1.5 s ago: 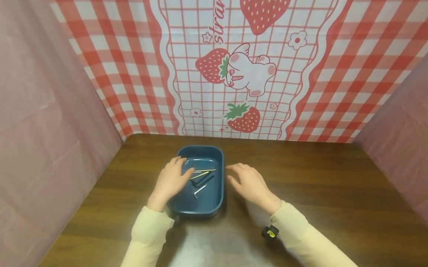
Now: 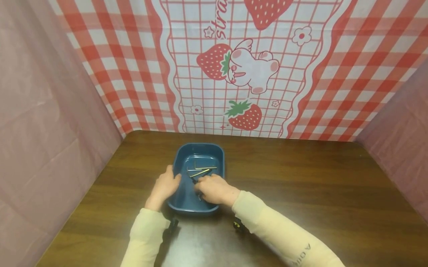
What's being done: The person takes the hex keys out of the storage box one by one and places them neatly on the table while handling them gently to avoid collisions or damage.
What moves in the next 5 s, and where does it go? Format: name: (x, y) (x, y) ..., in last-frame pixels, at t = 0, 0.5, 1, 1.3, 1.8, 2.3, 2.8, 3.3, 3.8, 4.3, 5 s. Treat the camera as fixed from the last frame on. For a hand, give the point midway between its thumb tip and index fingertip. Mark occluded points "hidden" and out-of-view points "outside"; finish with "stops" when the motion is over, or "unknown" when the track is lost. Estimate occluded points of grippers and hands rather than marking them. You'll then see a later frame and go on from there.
small silver hex key: hidden (202, 199) (199, 198) (199, 194) (198, 188) (203, 179) (218, 174) (231, 173) (243, 178) (242, 183) (239, 185)
right hand: (205, 195) (207, 198) (205, 195) (205, 192) (203, 186) (210, 178) (221, 164) (233, 165) (242, 169) (244, 174) (240, 176)

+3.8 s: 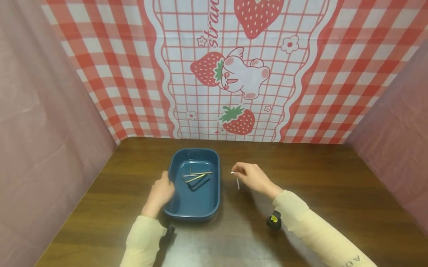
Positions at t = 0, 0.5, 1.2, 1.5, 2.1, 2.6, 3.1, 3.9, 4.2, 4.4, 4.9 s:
small silver hex key: (237, 180) (236, 185) (234, 188) stops
right hand: (236, 172) (239, 177) (235, 180) (235, 181) (234, 182) (233, 181) (236, 177) (216, 166) (205, 169) (201, 174) (197, 184)

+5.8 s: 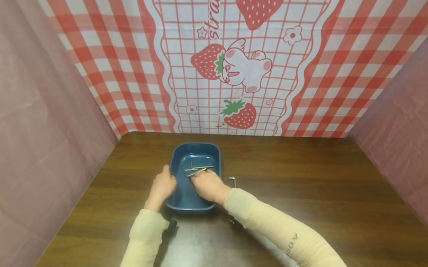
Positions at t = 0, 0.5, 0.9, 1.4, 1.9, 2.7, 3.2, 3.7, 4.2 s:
black hex key: hidden hidden hidden hidden (195, 180) (193, 177) (192, 175) (201, 184) (206, 177)
right hand: (199, 183) (200, 184) (203, 184) (201, 183) (201, 179) (200, 174) (198, 174) (201, 172) (206, 164)

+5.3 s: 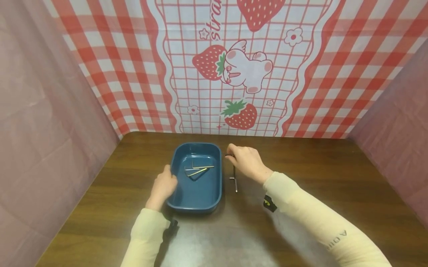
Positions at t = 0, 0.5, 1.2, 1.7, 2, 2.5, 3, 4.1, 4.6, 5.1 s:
black hex key: (234, 168) (239, 174) (241, 181) (241, 183) (241, 184) (240, 185) (240, 185) (240, 181) stops
right hand: (231, 156) (237, 164) (240, 170) (241, 171) (242, 173) (241, 174) (241, 174) (238, 164) (226, 157) (213, 161)

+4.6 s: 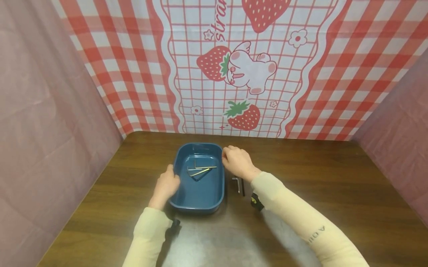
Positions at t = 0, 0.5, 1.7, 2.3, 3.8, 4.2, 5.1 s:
right hand: (229, 158) (216, 161) (203, 182) (203, 182) (202, 175) (204, 173) (210, 171)

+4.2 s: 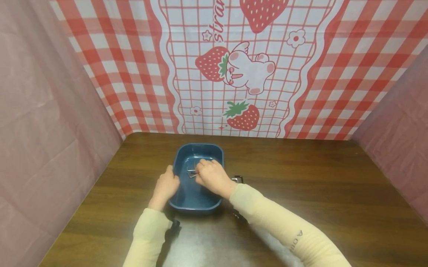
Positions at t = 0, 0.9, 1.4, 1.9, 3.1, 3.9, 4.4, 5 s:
black hex key: (195, 174) (202, 170) (209, 168) (217, 170) (249, 176) (247, 183) stops
right hand: (203, 173) (209, 171) (214, 167) (220, 158) (249, 165) (249, 172) stops

